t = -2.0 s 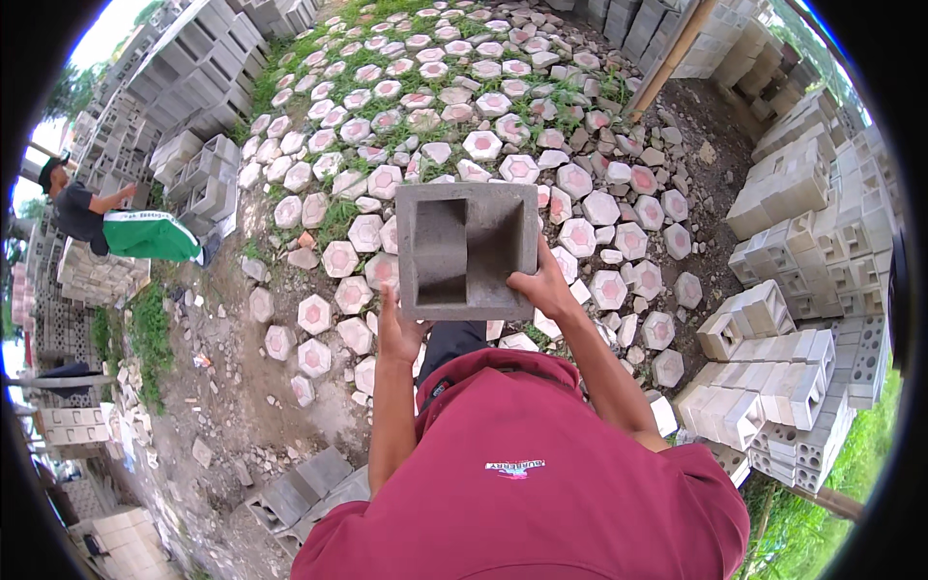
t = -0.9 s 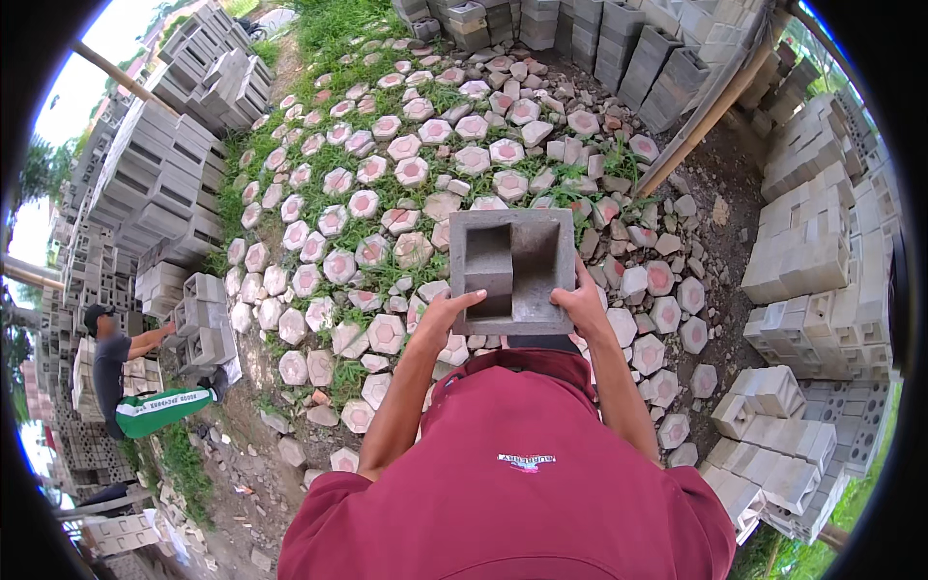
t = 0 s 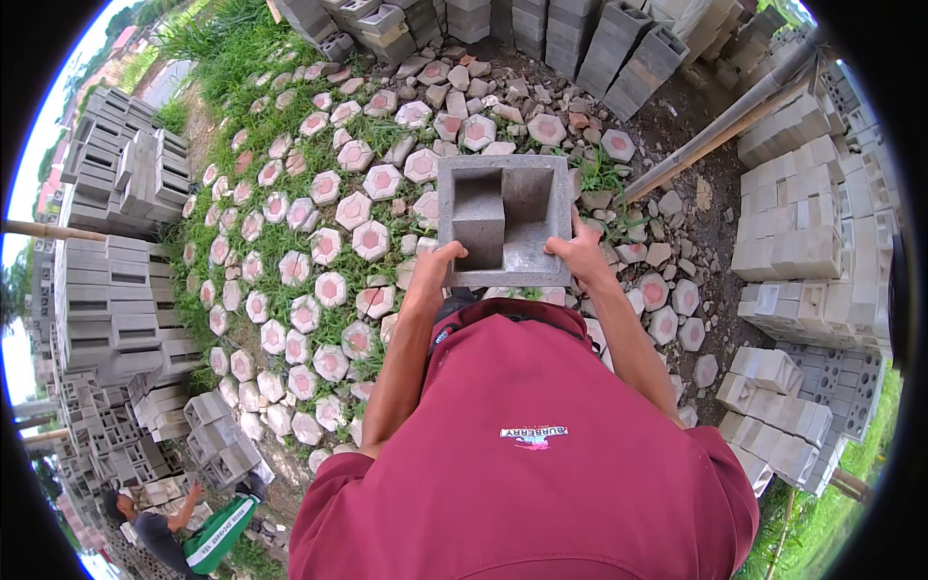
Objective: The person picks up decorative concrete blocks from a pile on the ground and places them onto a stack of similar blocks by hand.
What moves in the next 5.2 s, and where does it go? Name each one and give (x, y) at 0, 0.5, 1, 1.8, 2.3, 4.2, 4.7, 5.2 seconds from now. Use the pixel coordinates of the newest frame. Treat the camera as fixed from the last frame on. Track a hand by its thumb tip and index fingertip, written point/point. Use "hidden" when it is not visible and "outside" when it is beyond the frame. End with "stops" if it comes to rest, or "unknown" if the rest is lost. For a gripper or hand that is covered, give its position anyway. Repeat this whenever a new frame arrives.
light gray square decorative concrete block: (503, 220) (461, 126) (472, 76) (469, 35) (479, 38) (490, 44) stops
left hand: (460, 258)/(462, 260) (427, 160)/(429, 164) (446, 100)/(448, 106) (451, 47)/(452, 52) (466, 40)/(457, 56) (478, 37)/(474, 39) (438, 27)/(436, 33) (412, 54)/(409, 62)
right hand: (549, 251)/(558, 208) (502, 157)/(511, 134) (499, 92)/(509, 89) (489, 46)/(493, 48) (493, 54)/(498, 57) (496, 34)/(499, 38) (468, 10)/(463, 8) (418, 29)/(408, 32)

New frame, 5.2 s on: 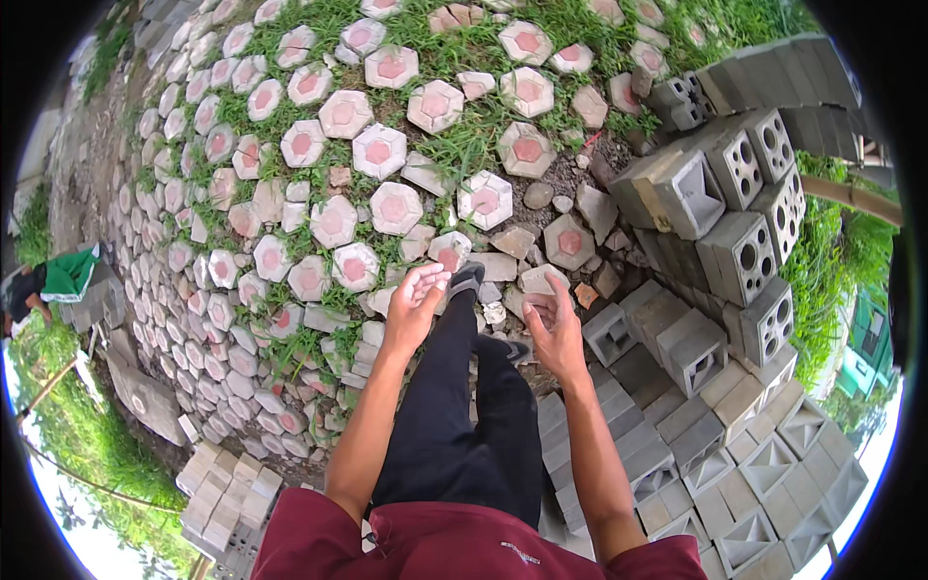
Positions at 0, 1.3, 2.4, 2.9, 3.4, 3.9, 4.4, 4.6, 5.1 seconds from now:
left hand: (441, 284)/(441, 269) (218, 247)/(222, 238) (84, 249)/(88, 251) (70, 290)/(76, 291) (79, 333)/(84, 333) (67, 356)/(69, 353) (61, 359)/(62, 358) (59, 363)/(61, 362) (64, 372)/(66, 370)
right hand: (529, 308)/(548, 275) (276, 68)/(258, 41) (82, 152)/(83, 145) (51, 243)/(53, 247) (57, 287)/(59, 287) (50, 311)/(51, 306) (49, 331)/(50, 327) (48, 334)/(49, 331) (53, 346)/(53, 341)

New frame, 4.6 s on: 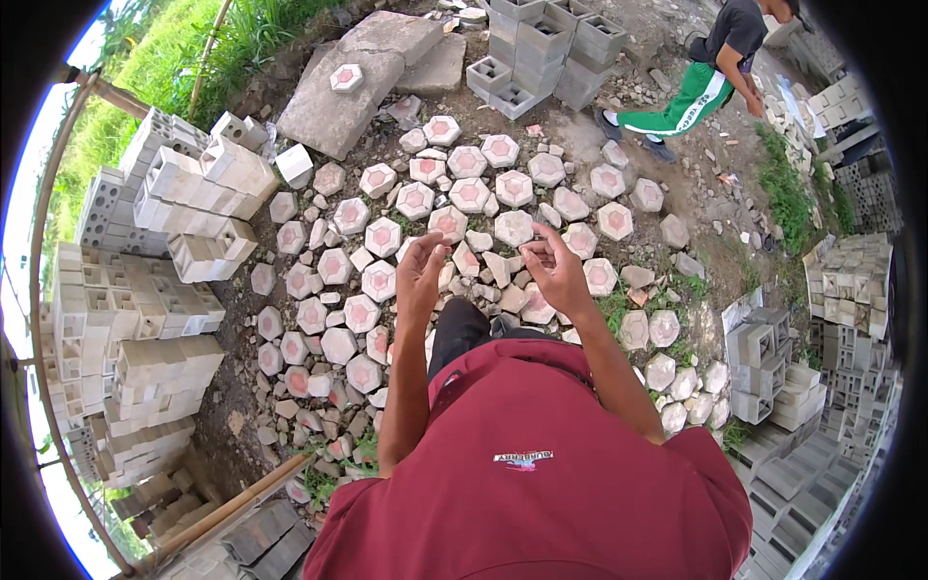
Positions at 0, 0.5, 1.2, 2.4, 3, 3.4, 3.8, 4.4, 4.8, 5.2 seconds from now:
gray square decorative concrete block: (489, 74) (489, 74) (489, 74) (489, 74) (489, 74) (490, 79) (490, 83) (473, 49) (481, 10) (483, 36)
left hand: (440, 249)/(442, 238) (422, 114)/(428, 111) (419, 22)/(424, 22) outside (469, 45)/(467, 47) (477, 77)/(469, 74) (473, 78)/(477, 76) (458, 41)/(464, 44) (463, 6)/(477, 11) (480, 19)/(495, 28)
right hand: (528, 254)/(534, 226) (498, 118)/(508, 106) (488, 31)/(499, 27) (501, 3)/(520, 10) (487, 56)/(507, 59) (493, 83)/(513, 93) (494, 91)/(501, 97) (472, 59)/(477, 66) (473, 11)/(485, 26) (457, 40)/(467, 55)

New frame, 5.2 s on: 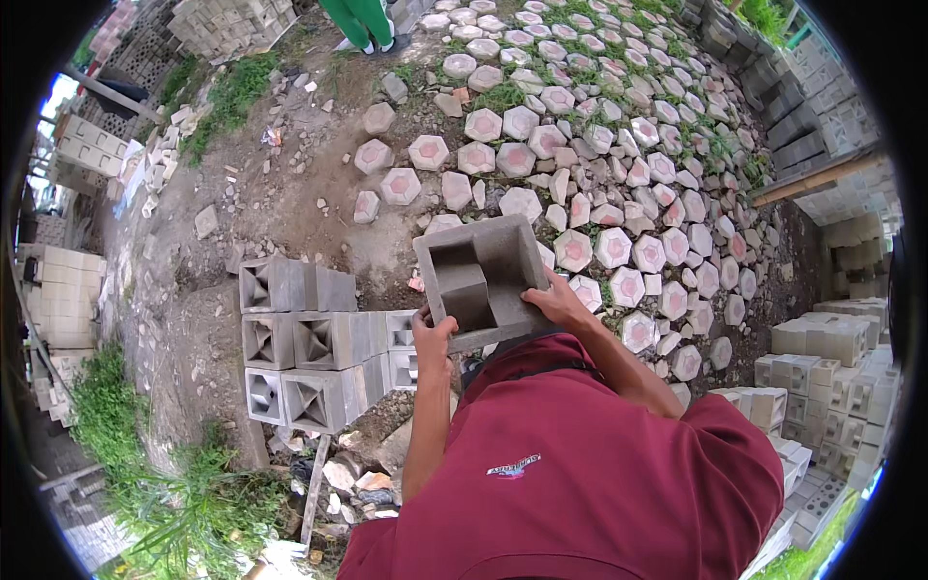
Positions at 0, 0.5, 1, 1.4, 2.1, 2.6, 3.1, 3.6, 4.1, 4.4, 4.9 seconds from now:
gray square decorative concrete block: (484, 281) (579, 162) (628, 98) (663, 77) (725, 61) (732, 53) (742, 37) (753, 41) (776, 48) (777, 59) (771, 71)
left hand: (455, 319)/(438, 303) (533, 187)/(520, 171) (588, 102)/(582, 94) (627, 67)/(625, 65) (699, 52)/(692, 48) (713, 42)/(706, 39) (724, 26)/(721, 26) (740, 32)/(735, 31) (767, 37)/(761, 38) (768, 51)/(764, 51) (763, 62)/(760, 63)
right hand: (528, 293)/(527, 271) (606, 182)/(613, 171) (651, 118)/(659, 126) (677, 97)/(688, 109) (738, 79)/(742, 84) (743, 71)/(744, 76) (752, 51)/(753, 57) (763, 52)/(764, 56) (783, 59)/(783, 62) (785, 69)/(785, 72) (776, 78)/(775, 81)

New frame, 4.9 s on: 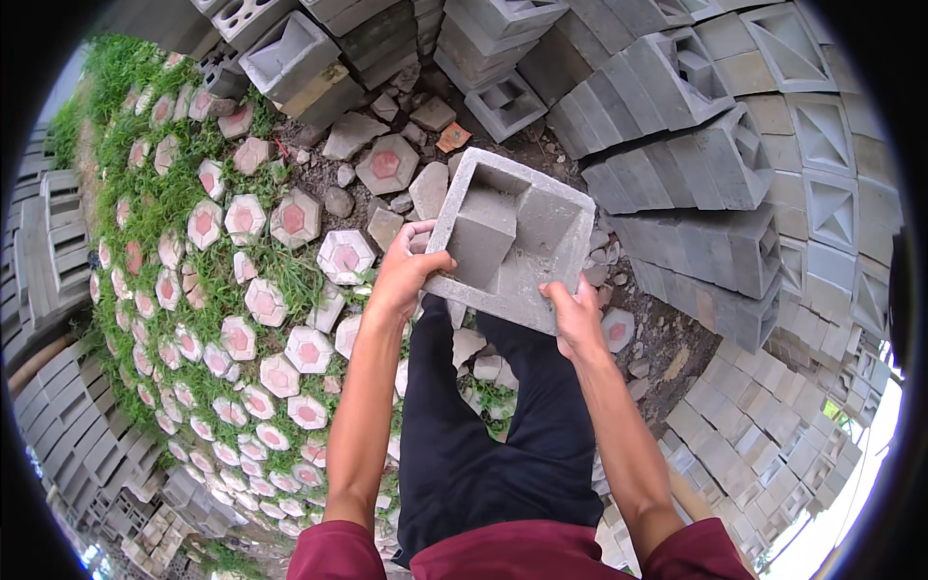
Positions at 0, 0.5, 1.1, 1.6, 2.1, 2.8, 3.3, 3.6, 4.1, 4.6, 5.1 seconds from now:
gray square decorative concrete block: (510, 239) (521, 170) (518, 126) (516, 104) (513, 101) (513, 101) (513, 101) (513, 101) hidden hidden hidden
left hand: (451, 260)/(443, 228) (498, 175)/(481, 189) (494, 130)/(489, 136) (487, 100)/(481, 107) (484, 109)/(476, 111) (417, 198)/(414, 193) (356, 357)/(353, 348) (332, 446)/(328, 438) (307, 505)/(308, 498) (328, 573)/(329, 567) outside
right hand: (547, 286)/(551, 261) (544, 202)/(557, 191) (532, 154)/(540, 150) (521, 126)/(528, 124) (529, 129)/(526, 135) (491, 154)/(499, 167) (367, 295)/(377, 291) (298, 394)/(305, 388) (260, 432)/(262, 423) (272, 556)/(273, 550) outside

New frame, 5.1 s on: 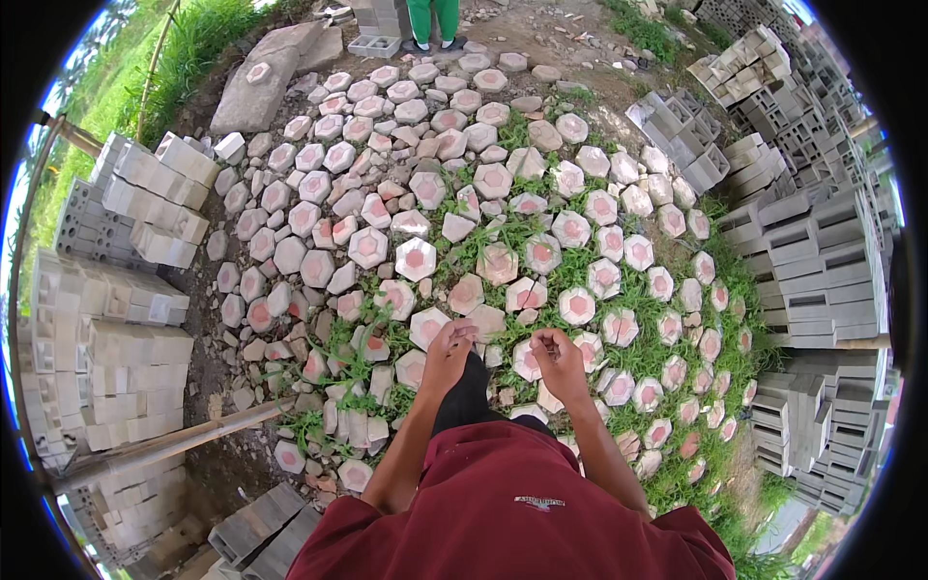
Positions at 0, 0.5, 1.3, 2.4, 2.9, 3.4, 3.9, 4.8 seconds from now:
left hand: (470, 337)/(470, 324) (381, 195)/(383, 183) (373, 70)/(373, 67) (323, 4)/(325, 3) outside outside outside outside
right hand: (534, 344)/(535, 340) (486, 174)/(484, 175) (425, 41)/(426, 47) outside outside outside outside outside

